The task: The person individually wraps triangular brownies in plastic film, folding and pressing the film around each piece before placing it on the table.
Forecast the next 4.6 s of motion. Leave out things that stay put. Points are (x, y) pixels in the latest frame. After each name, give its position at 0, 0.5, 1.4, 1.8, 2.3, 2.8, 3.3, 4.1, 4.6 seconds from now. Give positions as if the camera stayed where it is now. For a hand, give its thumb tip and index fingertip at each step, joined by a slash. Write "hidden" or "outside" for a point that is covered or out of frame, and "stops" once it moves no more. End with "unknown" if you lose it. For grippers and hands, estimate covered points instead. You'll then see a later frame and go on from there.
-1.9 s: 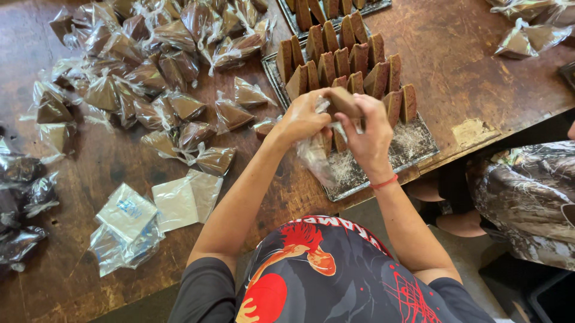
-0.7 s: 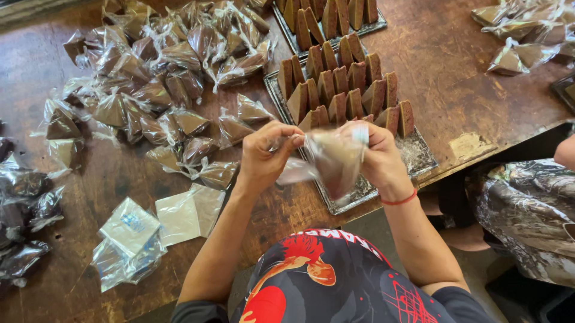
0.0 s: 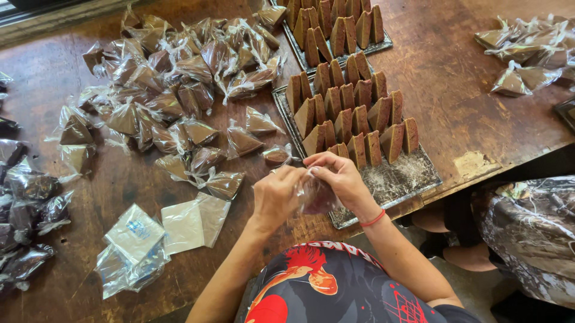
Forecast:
triangular brownie: (316, 196) (304, 201) (263, 173) (245, 161) stops
triangular brownie: (411, 135) (411, 135) (411, 135) (411, 135) (411, 135) (411, 135) (411, 135) (411, 106) (348, 129)
clear plastic bag: (314, 191) (303, 203) hidden hidden hidden hidden hidden hidden hidden
clear plastic bag: hidden hidden (266, 177) (312, 163) (334, 153) (332, 166) (336, 177) (335, 141) (329, 161)
left hand: (307, 186)/(304, 174) (301, 176)/(298, 178) (272, 161)/(257, 141) (309, 126)/(313, 119) (327, 137)/(321, 121) (328, 133)/(323, 128) (329, 144)/(331, 146) (329, 138)/(339, 119) (330, 137)/(343, 113)
right hand: (314, 170)/(309, 172) (308, 183)/(308, 171) (284, 183)/(285, 171) (334, 143)/(329, 146) (355, 134)/(351, 139) (344, 141)/(338, 147) (342, 150)/(344, 149) (424, 116)/(435, 107) (366, 149)/(361, 141)

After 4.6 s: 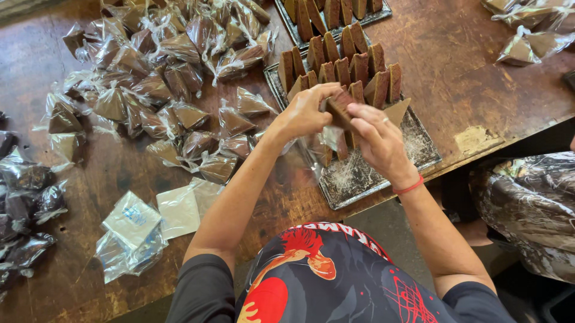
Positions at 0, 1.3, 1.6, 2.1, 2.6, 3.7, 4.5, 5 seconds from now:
triangular brownie: (341, 108) (314, 109) (304, 152) (298, 149) (284, 148) (197, 127) stops
triangular brownie: (397, 111) (397, 111) (397, 111) (397, 111) (397, 111) (397, 111) (393, 121) (344, 107)
clear plastic bag: (323, 142) (313, 109) (301, 150) (293, 146) (277, 146) hidden hidden hidden
clear plastic bag: hidden hidden hidden hidden hidden (315, 154) (298, 144) (325, 144)
left hand: (324, 117)/(337, 91) (303, 102)/(289, 105) (303, 122)/(306, 122) (299, 126)/(295, 122) (265, 120)/(266, 123) (304, 122)/(305, 125) (287, 131)/(299, 127) (320, 121)/(326, 93)
right hand: (361, 128)/(355, 119) (329, 121)/(331, 114) (311, 124)/(309, 117) (311, 135)/(303, 126) (295, 130)/(295, 126) (317, 115)/(323, 102) (406, 126)/(400, 106) (354, 119)/(355, 97)

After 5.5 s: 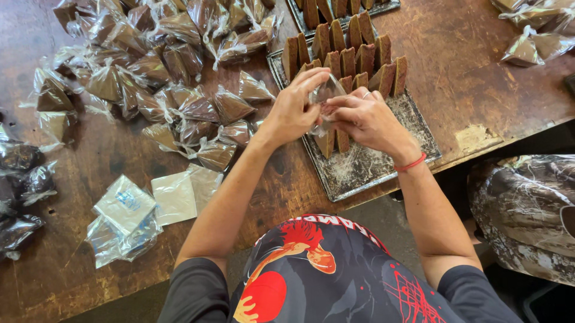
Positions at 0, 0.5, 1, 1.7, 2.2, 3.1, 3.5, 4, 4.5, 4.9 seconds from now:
triangular brownie: (327, 100) (328, 105) (302, 92) (302, 128) (268, 149) (215, 157) stops
clear plastic bag: (325, 100) (328, 101) (302, 92) (299, 124) (264, 145) hidden hidden hidden hidden hidden
clear plastic bag: (205, 185) (205, 185) (205, 185) (205, 185) (205, 185) (231, 179) (264, 158) (281, 155) (318, 152) (315, 154)
left hand: (315, 106)/(328, 73) (310, 93)/(309, 90) (294, 94)/(292, 98) (298, 110)/(295, 111) (249, 132)/(251, 132) (229, 164)/(229, 159) (256, 153)/(260, 141) (279, 151)/(282, 142) (265, 136)/(266, 117) (318, 139)/(320, 117)
right hand: (336, 128)/(331, 122) (350, 96)/(349, 94) (312, 129)/(309, 124) (304, 121)/(300, 114) (280, 137)/(283, 136) (260, 160)/(256, 152) (299, 124)/(277, 129) (294, 130)/(291, 128) (326, 122)/(327, 119) (331, 112)/(330, 107)

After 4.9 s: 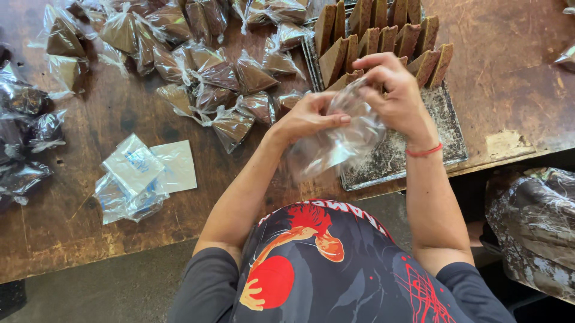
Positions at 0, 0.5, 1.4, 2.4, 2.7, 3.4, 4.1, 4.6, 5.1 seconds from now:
triangular brownie: (401, 107) (401, 107) (401, 107) (401, 107) (401, 107) (401, 107) (414, 96) (340, 114) (323, 143)
clear plastic bag: (341, 135) (336, 130) (359, 137) (353, 148) (354, 147) (341, 140) (329, 121) (335, 139) (330, 145)
left hand: (345, 118)/(348, 96) (326, 106)/(324, 103) (358, 104)/(357, 109) (348, 126)/(351, 124) (349, 127)/(350, 125) (337, 125)/(337, 128) (314, 122)/(324, 102) (332, 120)/(354, 89) (323, 133)/(335, 107)
right hand: (364, 91)/(363, 86) (361, 102)/(366, 93) (365, 106)/(367, 99) (357, 112)/(361, 116) (360, 112)/(362, 116) (360, 116)/(362, 119) (419, 100)/(430, 89) (359, 136)/(351, 120) (347, 152)/(349, 142)

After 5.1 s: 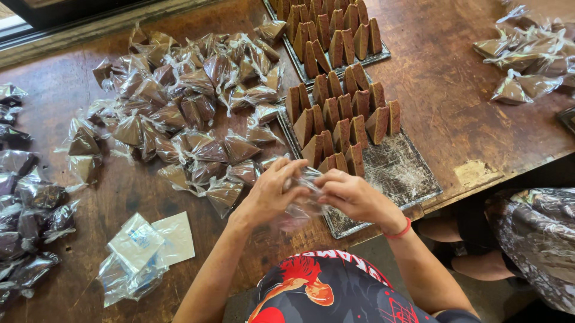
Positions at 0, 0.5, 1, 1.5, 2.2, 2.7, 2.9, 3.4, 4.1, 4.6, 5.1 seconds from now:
triangular brownie: (301, 197) (316, 214) (293, 246) (293, 243) (294, 237) (243, 152) stops
triangular brownie: (355, 160) (355, 160) (355, 160) (355, 160) (355, 160) (355, 160) (355, 160) (357, 161) (358, 162) (320, 143) (309, 162)
clear plastic bag: (301, 197) (315, 214) (295, 240) (290, 239) (295, 230) hidden hidden hidden hidden hidden hidden
clear plastic bag: hidden hidden hidden hidden hidden (300, 196) (301, 190) (315, 186) (303, 184) (308, 169) (310, 161)
left hand: (297, 189)/(304, 165) (296, 196)/(296, 190) (303, 201)/(309, 207) (306, 200)/(304, 199) (296, 195)/(295, 195) (305, 181)/(300, 159) (298, 170)/(291, 157) (301, 163)/(299, 165) (288, 176)/(301, 169) (306, 148)/(315, 126) (303, 163)/(309, 137)
right hand: (321, 202)/(322, 193) (329, 192)/(327, 190) (307, 198)/(306, 192) (306, 211)/(301, 199) (305, 209)/(308, 205) (303, 193)/(299, 182) (321, 180)/(315, 184) (336, 166)/(345, 156) (368, 159)/(364, 142) (340, 157)/(333, 144) (321, 178)/(323, 172)

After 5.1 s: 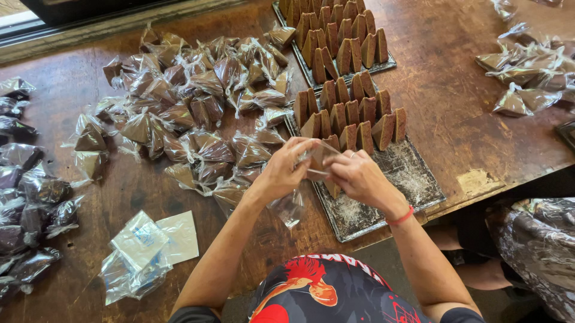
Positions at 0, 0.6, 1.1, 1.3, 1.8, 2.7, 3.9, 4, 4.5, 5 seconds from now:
triangular brownie: (318, 161) (331, 189) (299, 212) (306, 214) (303, 212) (226, 170) stops
clear plastic bag: (316, 161) (330, 189) (297, 212) (305, 214) (302, 214) hidden hidden hidden hidden hidden
clear plastic bag: hidden hidden hidden hidden hidden (316, 193) (333, 188) (334, 190) (332, 196) (311, 192)
left hand: (309, 163)/(317, 138) (300, 170)/(300, 167) (302, 191)/(302, 194) (311, 201)/(312, 199) (301, 189)/(303, 194) (303, 162)/(298, 148) (326, 165)/(329, 162) (325, 166)/(327, 165) (321, 176)/(321, 177) (304, 191)/(305, 196)
right hand: (326, 180)/(328, 174) (340, 175)/(335, 168) (307, 201)/(302, 195) (312, 189)/(309, 185) (306, 198)/(306, 189) (320, 176)/(315, 176) (336, 164)/(338, 167) (336, 165)/(339, 168) (334, 165)/(336, 167) (322, 182)/(326, 182)

